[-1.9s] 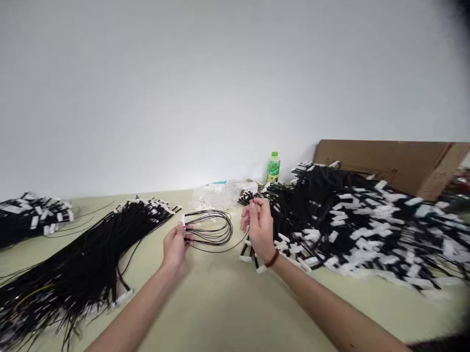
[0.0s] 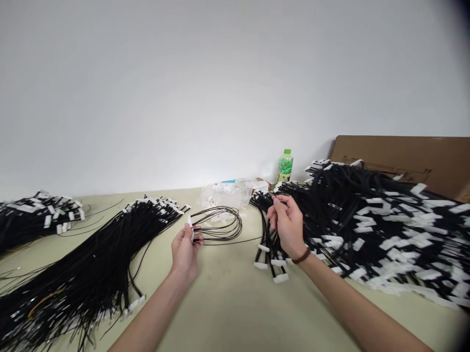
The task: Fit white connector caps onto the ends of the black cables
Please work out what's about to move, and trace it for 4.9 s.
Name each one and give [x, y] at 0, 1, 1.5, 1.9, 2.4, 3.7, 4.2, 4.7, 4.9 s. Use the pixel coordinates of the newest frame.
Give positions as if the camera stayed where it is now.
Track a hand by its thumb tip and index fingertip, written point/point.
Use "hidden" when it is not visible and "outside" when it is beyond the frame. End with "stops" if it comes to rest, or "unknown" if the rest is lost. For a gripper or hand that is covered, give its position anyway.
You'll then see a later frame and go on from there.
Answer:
black cable bundle with white connectors on both ends: [219, 226] [230, 229] [236, 233] [235, 235] [224, 230] [228, 238] stops
left hand: [192, 224]/[197, 227] [200, 226]/[208, 230] [207, 221]/[211, 226] [208, 222]/[211, 229] [196, 222]/[202, 227] [206, 223]/[209, 231] stops
right hand: [275, 199]/[275, 201] [272, 204]/[265, 201] [261, 212]/[255, 210] [261, 214]/[255, 211] [255, 221]/[246, 219] [249, 230]/[241, 225] [248, 231]/[240, 226] [245, 233]/[237, 228] [245, 233]/[236, 229]

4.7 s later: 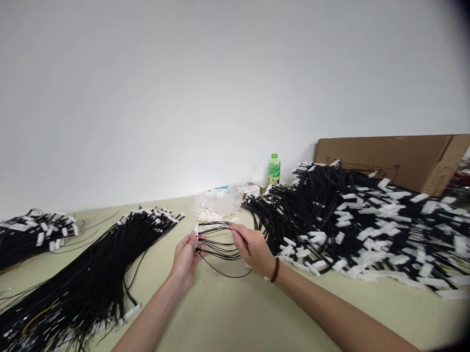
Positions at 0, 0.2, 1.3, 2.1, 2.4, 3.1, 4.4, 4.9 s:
right hand: [235, 235]/[227, 231] [234, 235]/[226, 232] [229, 242]/[222, 240] [226, 247]/[219, 246] [226, 248]/[219, 247] [224, 250]/[218, 250] [232, 237]/[224, 233] [230, 240]/[223, 237]

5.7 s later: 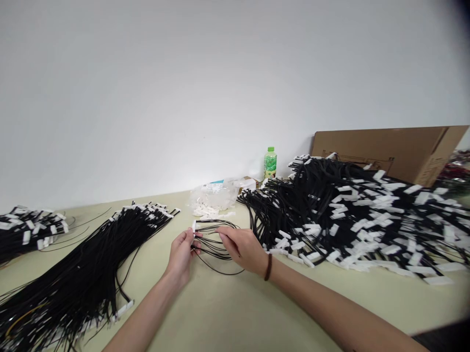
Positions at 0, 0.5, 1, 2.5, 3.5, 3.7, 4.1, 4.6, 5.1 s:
black cable bundle with white connectors on both ends: [214, 242] [213, 242] [215, 243] [212, 236] [203, 226] [205, 225] [214, 227] [199, 221] [214, 225]
left hand: [197, 227]/[201, 235] [198, 226]/[201, 235] [198, 226]/[200, 235] [192, 224]/[195, 232] [178, 229]/[184, 231] unknown
right hand: [222, 237]/[214, 235] [220, 241]/[212, 240] [223, 237]/[214, 235] [230, 223]/[223, 221] [262, 195]/[260, 197] [260, 198]/[257, 198] [254, 204]/[249, 201] [251, 208]/[245, 205] [240, 215]/[235, 214]

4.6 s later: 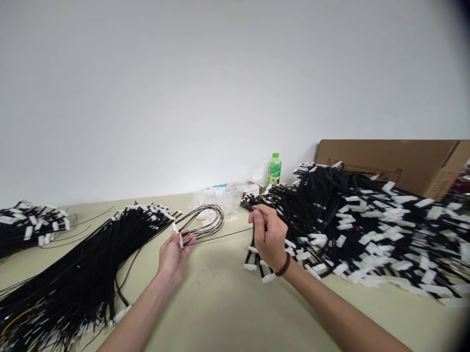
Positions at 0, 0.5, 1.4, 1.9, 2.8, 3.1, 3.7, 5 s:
black cable bundle with white connectors on both ends: [203, 224] [218, 229] [223, 240] [224, 240] [223, 247] [216, 236] [264, 276] hidden
left hand: [176, 232]/[185, 232] [191, 226]/[199, 230] [212, 233]/[214, 243] [212, 234]/[213, 245] [211, 234]/[212, 242] [190, 225]/[189, 224] [217, 209]/[215, 212] [85, 254]/[89, 249]
right hand: [257, 214]/[252, 210] [246, 220]/[240, 219] [222, 245]/[225, 253] [223, 244]/[223, 253] [215, 244]/[221, 239] [242, 207]/[249, 215] unknown

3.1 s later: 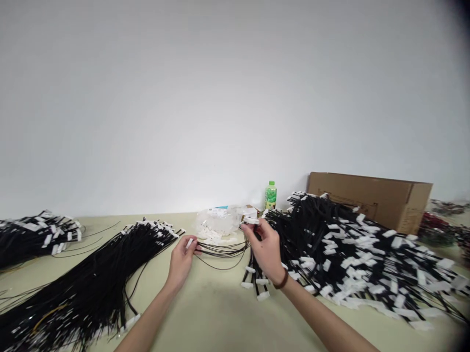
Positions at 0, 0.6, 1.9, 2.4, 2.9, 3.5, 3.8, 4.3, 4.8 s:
black cable bundle with white connectors on both ends: [221, 250] [260, 284] hidden hidden hidden hidden hidden hidden hidden
black cable bundle with one white connector: hidden hidden hidden hidden hidden [210, 260] [218, 309] [218, 309] [214, 307]
left hand: [199, 240]/[197, 239] [221, 227]/[219, 231] [107, 261]/[107, 257] [139, 226]/[137, 228] unknown
right hand: [244, 226]/[249, 233] outside unknown

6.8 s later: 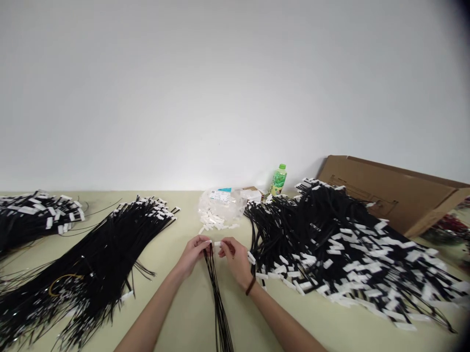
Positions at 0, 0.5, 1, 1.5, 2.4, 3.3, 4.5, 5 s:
black cable bundle with one white connector: [217, 297] [216, 302] [219, 307] [219, 309] [222, 308] [223, 303] [228, 299] [227, 301]
small white connector cap: [217, 244] [217, 246] [217, 247] [218, 246] [217, 243] [213, 238] stops
left hand: [211, 241]/[211, 242] [211, 242]/[215, 244] [215, 244]/[218, 249] [217, 246]/[217, 251] [216, 246]/[215, 250] [213, 241]/[213, 244] stops
right hand: [221, 243]/[219, 246] [223, 247]/[218, 245] [224, 247]/[218, 246] [223, 247]/[218, 239] [217, 257]/[212, 254] [224, 247]/[217, 244] [224, 246]/[221, 246] [224, 245]/[222, 247]

